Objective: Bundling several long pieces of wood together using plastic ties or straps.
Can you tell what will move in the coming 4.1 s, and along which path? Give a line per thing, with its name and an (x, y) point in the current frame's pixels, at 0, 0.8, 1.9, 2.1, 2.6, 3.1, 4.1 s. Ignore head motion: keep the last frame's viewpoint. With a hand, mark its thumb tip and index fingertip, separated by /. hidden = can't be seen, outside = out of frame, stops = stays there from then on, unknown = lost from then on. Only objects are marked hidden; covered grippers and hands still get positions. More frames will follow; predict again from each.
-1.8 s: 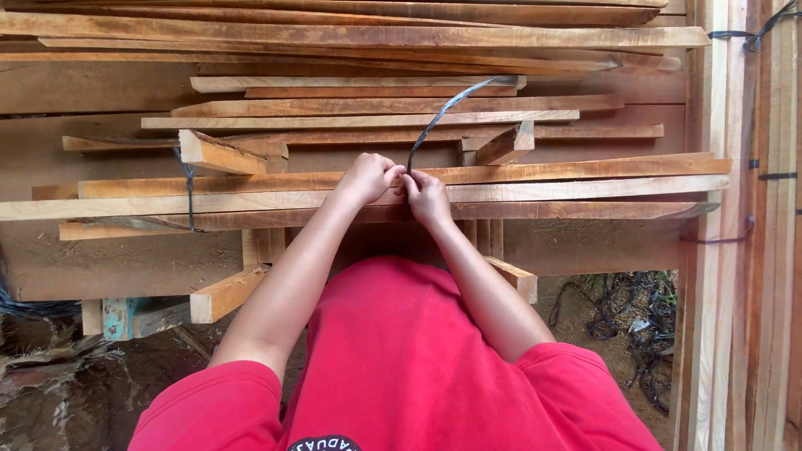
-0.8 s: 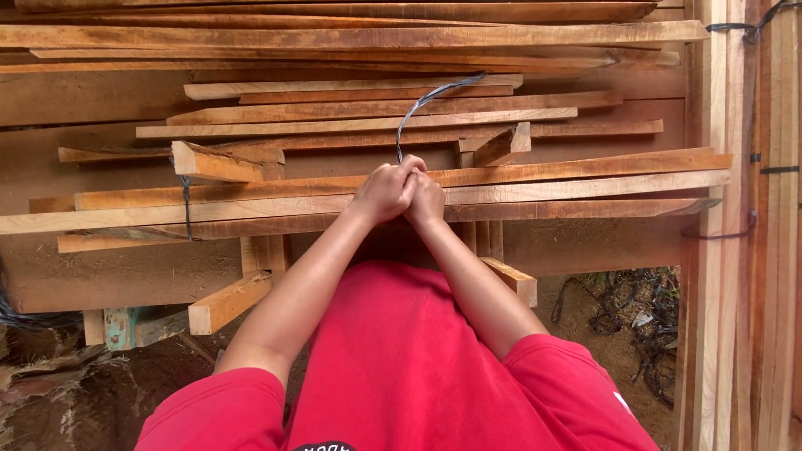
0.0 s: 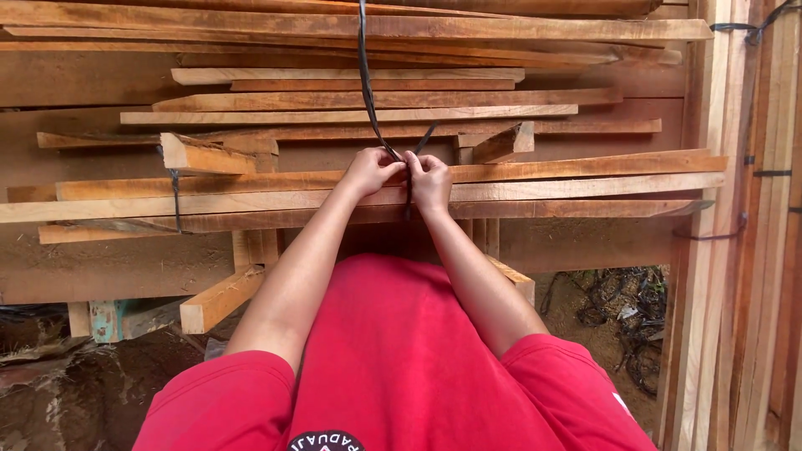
left hand: (401, 168)/(401, 163) (403, 159)/(404, 163) (394, 145)/(402, 152) (395, 143)/(401, 149) (393, 134)/(400, 144) (405, 121)/(410, 134) (400, 144)/(406, 150)
right hand: (402, 156)/(405, 166) (403, 180)/(395, 183) (398, 176)/(400, 186) (400, 172)/(400, 183) (397, 172)/(395, 182) (401, 177)/(398, 180) (406, 162)/(404, 180)

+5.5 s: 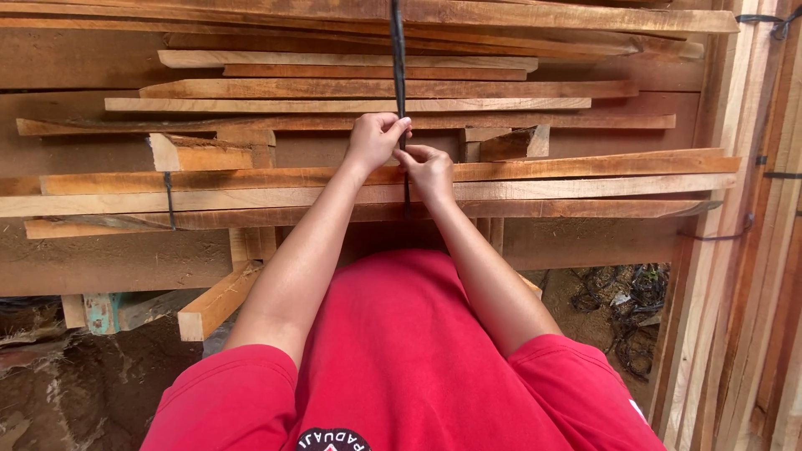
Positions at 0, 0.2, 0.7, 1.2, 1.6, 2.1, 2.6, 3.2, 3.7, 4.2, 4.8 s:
black plastic tie strap: (402, 148) (405, 145) (409, 153) (409, 150) (411, 152) (408, 159) (405, 153) (406, 161) (409, 157) (408, 161) (407, 166)
left hand: (408, 121)/(408, 133) (402, 127)/(415, 132) (397, 159)/(401, 155) (405, 158)/(404, 154) (404, 162)/(404, 157) (410, 158)/(402, 157) (400, 138)/(399, 155) (403, 133)/(403, 141) (405, 127)/(406, 139) stops
right hand: (393, 155)/(402, 150) (399, 153)/(398, 150) (409, 147)/(405, 154) (403, 164)/(404, 148) (411, 161)/(407, 158) (391, 172)/(406, 173) (407, 163)/(409, 161) (407, 180)/(410, 187) (409, 161)/(402, 169) (418, 162)/(408, 177) (417, 176)/(408, 188)

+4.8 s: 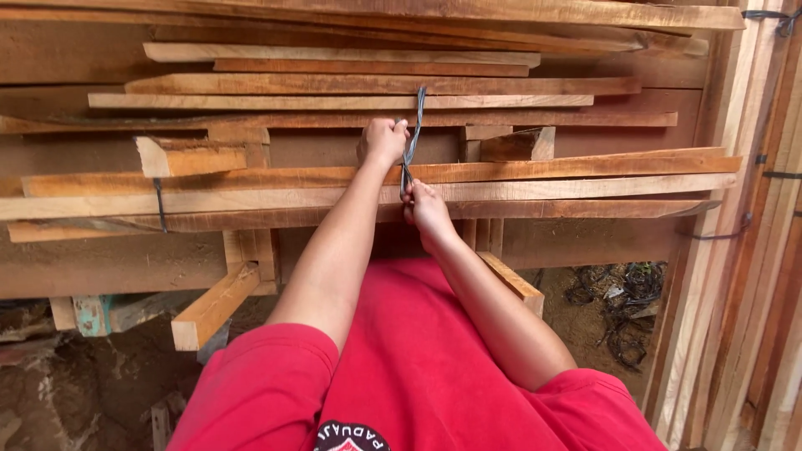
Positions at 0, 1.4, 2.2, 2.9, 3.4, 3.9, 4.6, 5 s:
bundle of long wooden slats: (366, 197) (347, 184) (347, 186) (345, 188) (353, 197) (350, 208) stops
black plastic tie strap: (406, 169) (429, 144) (432, 145) (411, 176) (422, 197) (429, 222) stops
left hand: (405, 127)/(407, 143) (314, 169)/(303, 153) (316, 172)/(305, 154) (314, 181)/(301, 165) (315, 221)/(305, 177) (302, 226)/(308, 181) (302, 231)/(309, 195) (313, 232)/(311, 188)
right hand: (417, 180)/(408, 191) (361, 160)/(373, 155) (356, 170)/(379, 163) (327, 198)/(348, 165) (334, 217)/(353, 172) (335, 239)/(345, 185) (356, 238)/(362, 195) (354, 238)/(358, 192)

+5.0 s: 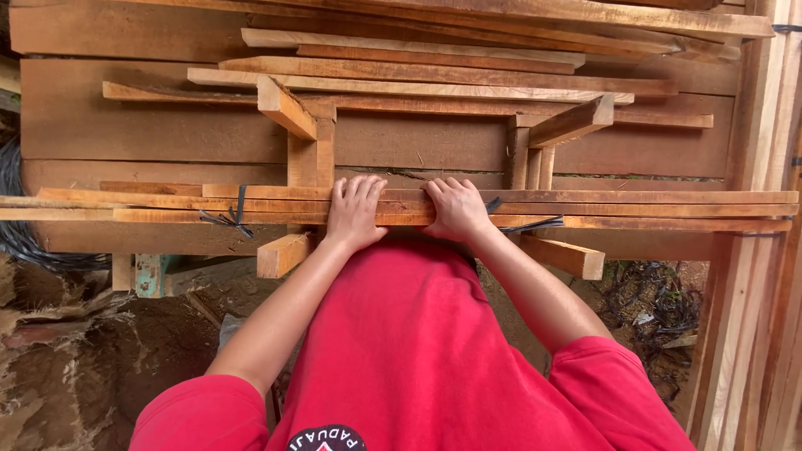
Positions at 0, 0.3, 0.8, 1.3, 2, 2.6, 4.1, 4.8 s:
bundle of long wooden slats: (416, 208) (416, 208) (417, 214) (408, 202) (399, 180) (398, 179) stops
black plastic tie strap: (499, 218) (502, 219) (505, 222) (502, 218) (518, 193) (446, 194) stops
left hand: (383, 226)/(384, 184) (382, 224)/(384, 243) (382, 187)/(378, 201) (377, 188)/(380, 194) (355, 163)/(367, 177) (342, 166)/(362, 179) (315, 188)/(348, 194) (306, 195)/(344, 191)
right hand: (423, 232)/(428, 189) (425, 232)/(429, 188) (426, 238)/(430, 192) (427, 228)/(429, 185) (439, 209)/(439, 158) (438, 216)/(434, 143) (437, 203)/(445, 149) (436, 204)/(445, 156)

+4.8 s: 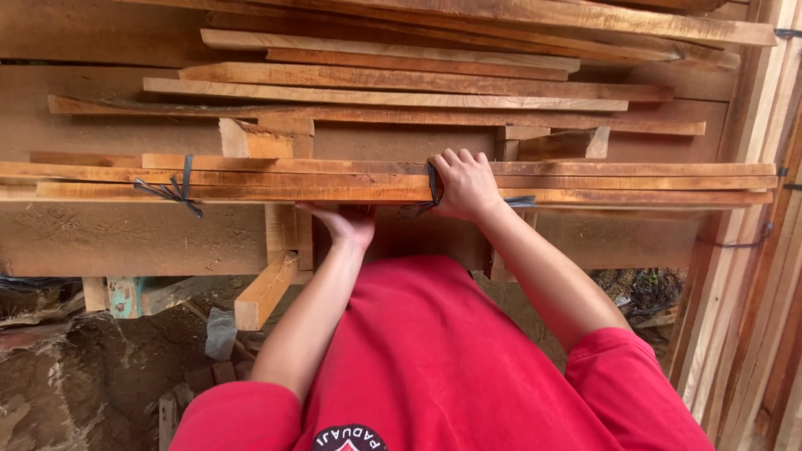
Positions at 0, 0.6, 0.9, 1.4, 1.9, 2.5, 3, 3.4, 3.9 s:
bundle of long wooden slats: (383, 182) (379, 186) (381, 187) (384, 193) (382, 198) stops
black plastic tie strap: (435, 195) (430, 197) (430, 198) (428, 178) (427, 182) (428, 179) (429, 184) (426, 184) (423, 180)
left hand: (290, 206)/(332, 197) (288, 205)/(328, 191) (288, 204)/(328, 193) (326, 182)/(341, 205) (325, 184)/(334, 204) (327, 187)/(336, 209) (294, 207)/(308, 217) (291, 200)/(304, 215) (289, 208)/(306, 211)
right hand: (427, 211)/(437, 161) (422, 217)/(430, 162) (425, 217)/(431, 162) (411, 193)/(421, 174) (425, 230)/(423, 164) (421, 185)/(453, 177) (447, 196)/(473, 187) (445, 192)/(467, 184) (444, 192)/(458, 179)

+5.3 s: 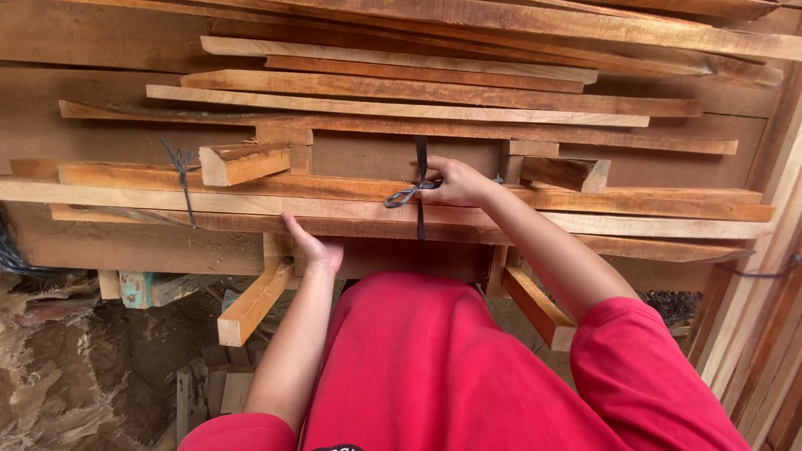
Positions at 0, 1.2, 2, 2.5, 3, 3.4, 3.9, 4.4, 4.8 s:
bundle of long wooden slats: (376, 209) (370, 211) (390, 218) (454, 274) (593, 344) (623, 352) (632, 306) (614, 280) (632, 253)
black plastic tie strap: (420, 187) (417, 191) (446, 202) (542, 255) (654, 363) (626, 377) (600, 345) (572, 319) (599, 299)
left hand: (281, 213)/(302, 214) (269, 213)/(293, 214) (279, 204)/(294, 231) (305, 296)/(295, 247) (541, 331)/(506, 262) (677, 340)/(618, 288) (718, 276)/(635, 234) (707, 241)/(617, 217) (667, 229)/(620, 203)
right hand: (421, 199)/(417, 177) (443, 217)/(461, 192) (476, 231)/(485, 209) (583, 319)/(598, 255) (673, 432)/(684, 378) (629, 430)/(623, 402) (590, 382)/(577, 370) (570, 353)/(551, 337) (535, 358)/(587, 344)

